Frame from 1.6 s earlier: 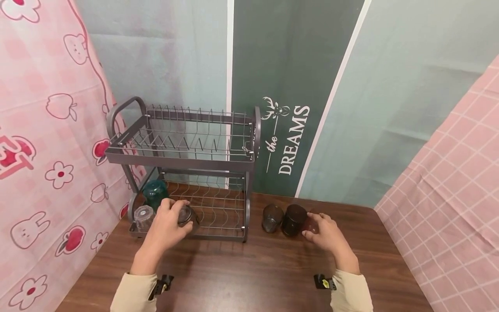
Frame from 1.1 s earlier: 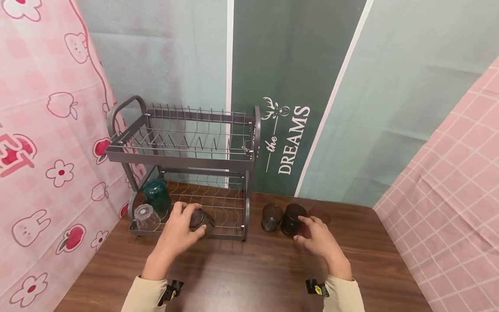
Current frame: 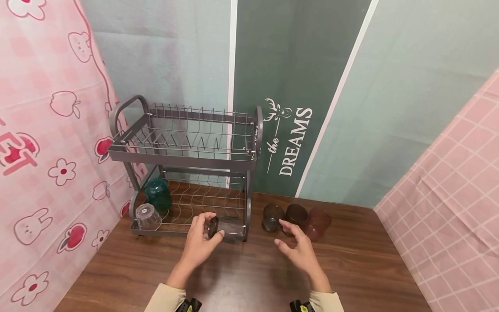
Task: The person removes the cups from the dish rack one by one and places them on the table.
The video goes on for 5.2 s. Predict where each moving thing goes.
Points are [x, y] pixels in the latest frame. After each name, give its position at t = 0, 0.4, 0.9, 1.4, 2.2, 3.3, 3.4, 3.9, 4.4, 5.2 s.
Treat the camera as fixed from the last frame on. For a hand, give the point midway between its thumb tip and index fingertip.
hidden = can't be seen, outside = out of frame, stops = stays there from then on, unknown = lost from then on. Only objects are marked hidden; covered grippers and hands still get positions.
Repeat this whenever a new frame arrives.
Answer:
smoky gray glass: [225, 228] [233, 233] [242, 239] [245, 238] [261, 238] [272, 237] stops
left hand: [223, 226] [227, 230] [236, 234] [239, 234] [229, 229] [202, 224] [199, 223] [185, 222] [174, 218] [157, 214]
right hand: [283, 235] [276, 237] [267, 239] [262, 238] [276, 236] stops

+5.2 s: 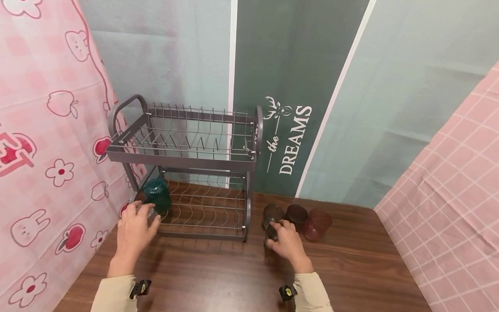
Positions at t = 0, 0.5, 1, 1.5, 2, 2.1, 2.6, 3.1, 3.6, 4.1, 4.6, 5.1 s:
clear glass: [147, 215] [146, 214] [147, 215] [148, 213] [157, 218] [159, 218] [174, 221] [183, 223] [195, 228] [210, 232] [222, 236] [232, 239]
left hand: [156, 214] [153, 212] [152, 212] [149, 208] [158, 212] [160, 212] [175, 216] [181, 219] [193, 224] [206, 228] [218, 232] [226, 237]
right hand: [276, 234] [276, 235] [275, 235] [276, 231] [274, 237] [274, 237] [269, 242] [263, 245] [260, 245] [258, 240] [250, 239] [248, 239]

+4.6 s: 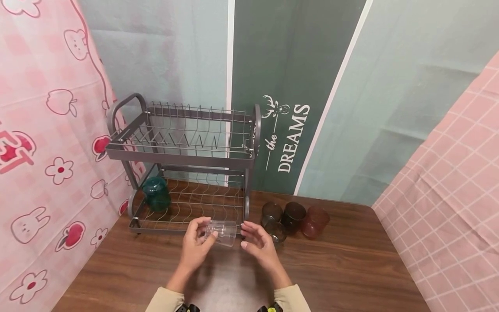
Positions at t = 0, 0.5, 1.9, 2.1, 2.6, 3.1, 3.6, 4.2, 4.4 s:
clear glass: [221, 232] [230, 236] [258, 232] [265, 232] [281, 233] [293, 234] [302, 235] [302, 237] [301, 239]
left hand: [217, 229] [225, 234] [212, 223] [206, 220] [195, 213] [187, 208] [178, 198] [171, 193] [169, 191]
right hand: [248, 236] [246, 236] [268, 233] [274, 232] [290, 234] [300, 234] [309, 234] [307, 236] [306, 237]

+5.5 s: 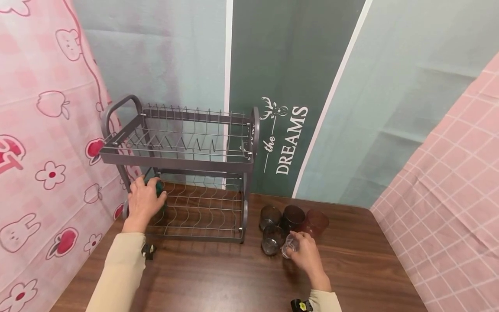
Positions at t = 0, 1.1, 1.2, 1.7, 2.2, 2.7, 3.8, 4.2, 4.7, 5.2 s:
teal cup: [154, 194] [158, 196] [159, 197] [171, 205] [187, 213] [199, 220] [226, 238] [234, 245] [239, 250] [243, 245]
left hand: [162, 186] [164, 188] [165, 188] [175, 196] [189, 204] [198, 213] [216, 230] [223, 237] [227, 240] [232, 236]
right hand: [295, 244] [294, 238] [294, 239] [294, 247] [288, 248] [282, 249] [263, 251] [260, 252] [260, 253] [262, 249]

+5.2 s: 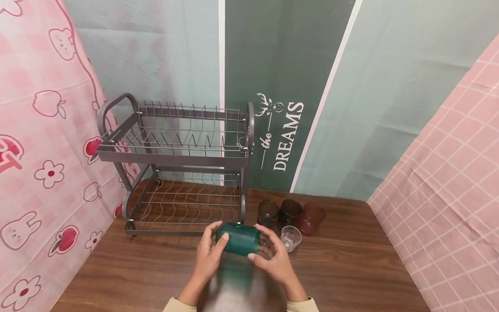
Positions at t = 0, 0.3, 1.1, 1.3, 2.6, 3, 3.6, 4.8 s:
teal cup: [239, 239] [252, 233] [283, 228] [291, 229] [322, 236] [319, 236] [314, 238] [313, 239]
left hand: [228, 230] [237, 226] [257, 229] [261, 232] [282, 241] [286, 241] [290, 240] [283, 239]
right hand: [258, 243] [270, 236] [298, 227] [305, 227] [331, 231] [329, 232] [322, 233] [322, 233]

